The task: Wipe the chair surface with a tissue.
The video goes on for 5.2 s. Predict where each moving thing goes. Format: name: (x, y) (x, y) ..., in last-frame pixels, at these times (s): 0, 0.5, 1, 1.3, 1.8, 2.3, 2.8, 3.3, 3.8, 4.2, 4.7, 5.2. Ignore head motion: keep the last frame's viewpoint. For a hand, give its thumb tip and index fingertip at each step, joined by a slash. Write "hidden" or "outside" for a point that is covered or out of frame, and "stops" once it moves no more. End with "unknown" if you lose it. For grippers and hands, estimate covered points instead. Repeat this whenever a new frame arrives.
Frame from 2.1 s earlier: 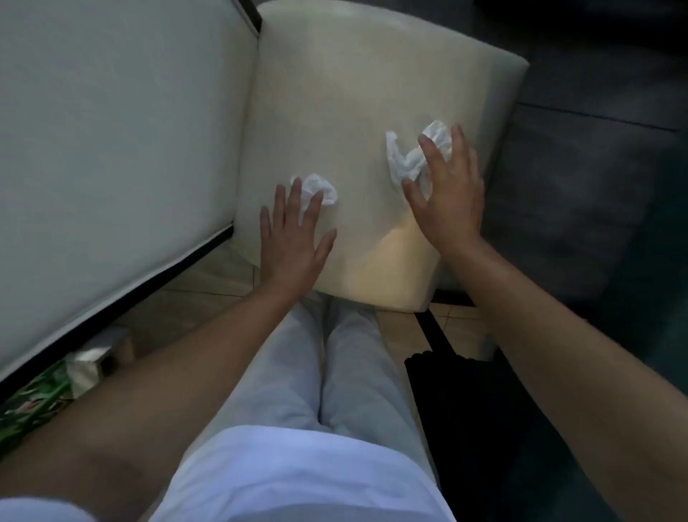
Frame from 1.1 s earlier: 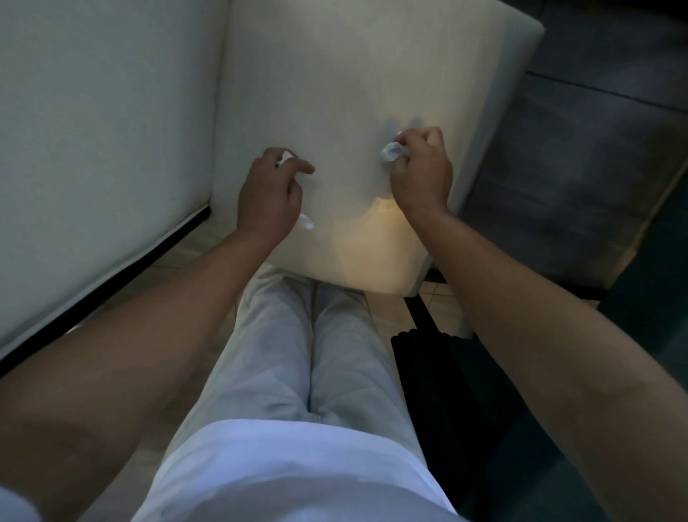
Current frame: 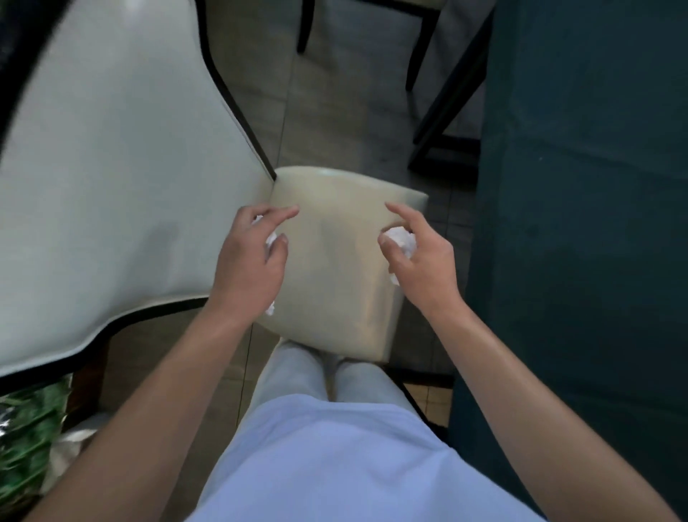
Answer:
small crumpled white tissue: (268, 237) (102, 309) outside hidden outside outside outside outside outside outside hidden hidden
crumpled white tissue: (401, 244) (394, 253) outside hidden outside outside outside outside outside outside outside outside
left hand: (278, 237)/(294, 209) (131, 284)/(149, 238) outside unknown
right hand: (384, 238)/(386, 209) (376, 222)/(367, 202) outside unknown

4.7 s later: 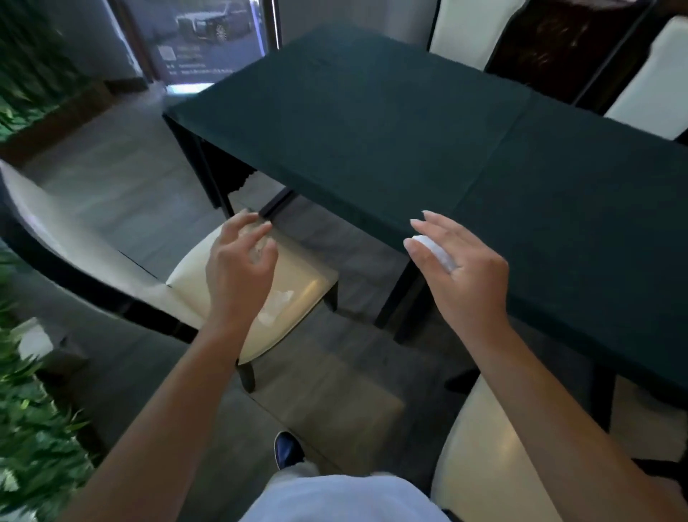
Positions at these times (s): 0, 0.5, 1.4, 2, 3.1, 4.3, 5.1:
small crumpled white tissue: hidden hidden hidden hidden hidden (218, 192) (33, 140)
crumpled white tissue: (434, 252) (341, 186) (282, 231) (277, 267) hidden hidden hidden
crumpled white tissue with a pointed tip: (275, 307) (275, 307) (275, 307) (275, 307) (260, 306) (279, 173) (187, 122)
left hand: (270, 239)/(269, 226) (224, 212)/(215, 202) (222, 234)/(213, 236) (235, 263)/(228, 264) (229, 272)/(228, 267) (234, 187)/(227, 177) (69, 125)/(30, 86)
right hand: (416, 237)/(419, 222) (323, 181)/(327, 171) (271, 228)/(274, 225) (272, 265)/(275, 263) (267, 302)/(261, 296) (272, 166)/(272, 162) (179, 117)/(189, 96)

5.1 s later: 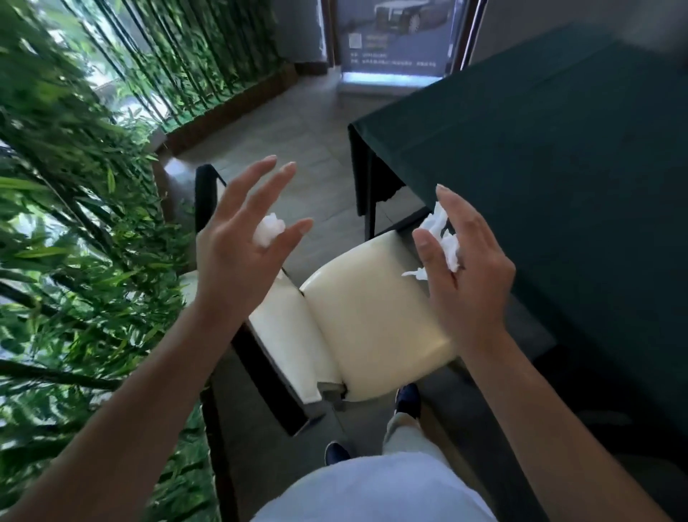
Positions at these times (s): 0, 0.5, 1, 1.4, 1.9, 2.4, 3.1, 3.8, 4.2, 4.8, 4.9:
small crumpled white tissue: (268, 229) (217, 179) (242, 126) (219, 101) (259, 83) (288, 64) outside outside outside outside outside
crumpled white tissue with a pointed tip: (440, 240) (449, 186) (398, 154) (294, 128) (347, 116) (367, 97) (289, 5) outside outside outside outside
left hand: (305, 216)/(282, 167) (253, 164)/(236, 121) (268, 113)/(270, 95) (238, 95)/(245, 78) (278, 78)/(286, 64) (303, 59)/(315, 54) outside outside outside outside outside
right hand: (429, 227)/(445, 194) (437, 162)/(443, 141) (391, 133)/(399, 121) (287, 108)/(306, 95) (342, 96)/(358, 86) (364, 78)/(379, 74) outside outside outside outside outside

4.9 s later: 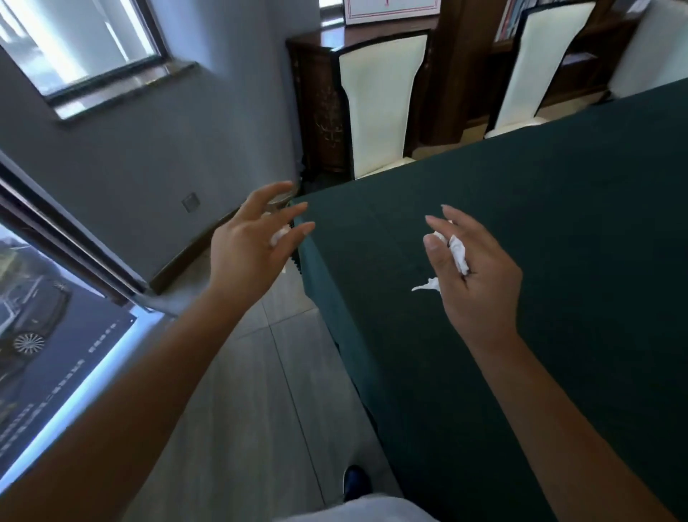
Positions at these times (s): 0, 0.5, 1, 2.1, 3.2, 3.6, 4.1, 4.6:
small crumpled white tissue: (279, 235) (250, 150) (259, 102) (271, 36) (361, 30) (386, 42) (404, 61) (407, 112)
crumpled white tissue with a pointed tip: (454, 255) (373, 170) (343, 122) (316, 67) (377, 49) (400, 54) (436, 86) (435, 123)
left hand: (307, 223)/(302, 207) (267, 138)/(271, 133) (274, 95)/(279, 91) (280, 27)/(286, 20) (367, 26)/(375, 27) (392, 39)/(400, 39) (411, 61)/(415, 61) (413, 111)/(415, 112)
right hand: (438, 234)/(437, 220) (360, 152)/(364, 147) (336, 106)/(343, 105) (313, 56)/(321, 57) (380, 39)/(387, 44) (402, 44)/(410, 51) (435, 78)/(439, 84) (435, 116)/(438, 122)

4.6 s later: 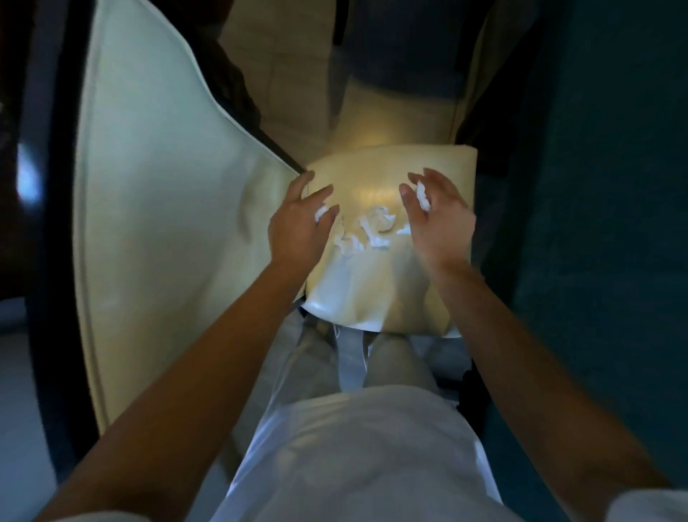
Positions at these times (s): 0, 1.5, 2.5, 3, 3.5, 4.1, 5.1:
crumpled white tissue with a pointed tip: (421, 197) (380, 229) (416, 222) (490, 184) (536, 92) hidden hidden
twisted white tissue: (348, 243) (342, 227) (349, 225) (346, 210) (181, 146) hidden hidden
left hand: (335, 205)/(330, 187) (349, 233)/(337, 225) (368, 223)/(362, 222) (389, 200)/(356, 225) (276, 162)/(202, 19) unknown
right hand: (409, 184)/(412, 176) (378, 233)/(383, 227) (400, 210)/(405, 223) (471, 172)/(456, 145) (440, 28)/outside unknown

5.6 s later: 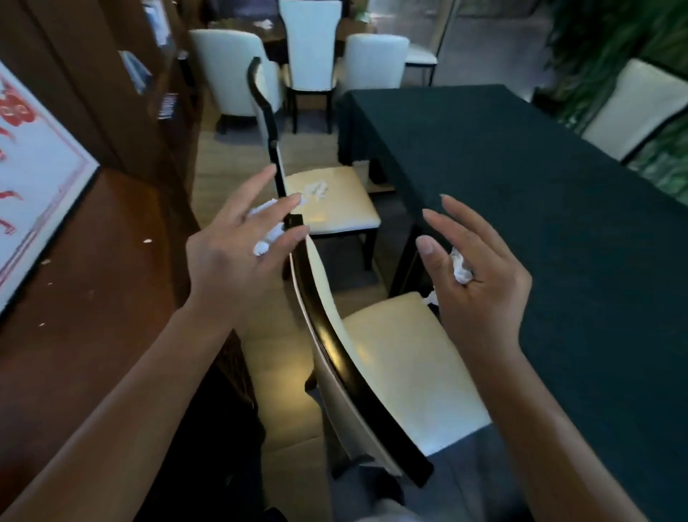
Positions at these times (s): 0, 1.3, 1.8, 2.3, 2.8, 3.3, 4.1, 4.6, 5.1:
crumpled white tissue with a pointed tip: (459, 268) (638, 343) (543, 306) (572, 344) (593, 317) (471, 165) (469, 191) (442, 153) (358, 79)
twisted white tissue: (269, 226) (486, 196) (436, 180) (442, 193) (498, 174) (446, 119) (425, 116) (400, 91) (322, 47)
left hand: (300, 223)/(290, 196) (502, 205)/(515, 194) (451, 186)/(464, 174) (456, 203)/(467, 193) (509, 184)/(525, 182) (453, 121)/(472, 107) (432, 121)/(446, 107) (405, 96)/(421, 81) (327, 48)/(335, 38)
right hand: (430, 238)/(435, 214) (635, 295)/(663, 287) (539, 263)/(568, 257) (572, 302)/(605, 296) (619, 274)/(672, 281) (483, 140)/(533, 124) (473, 169)/(516, 162) (451, 125)/(467, 125) (358, 64)/(375, 56)

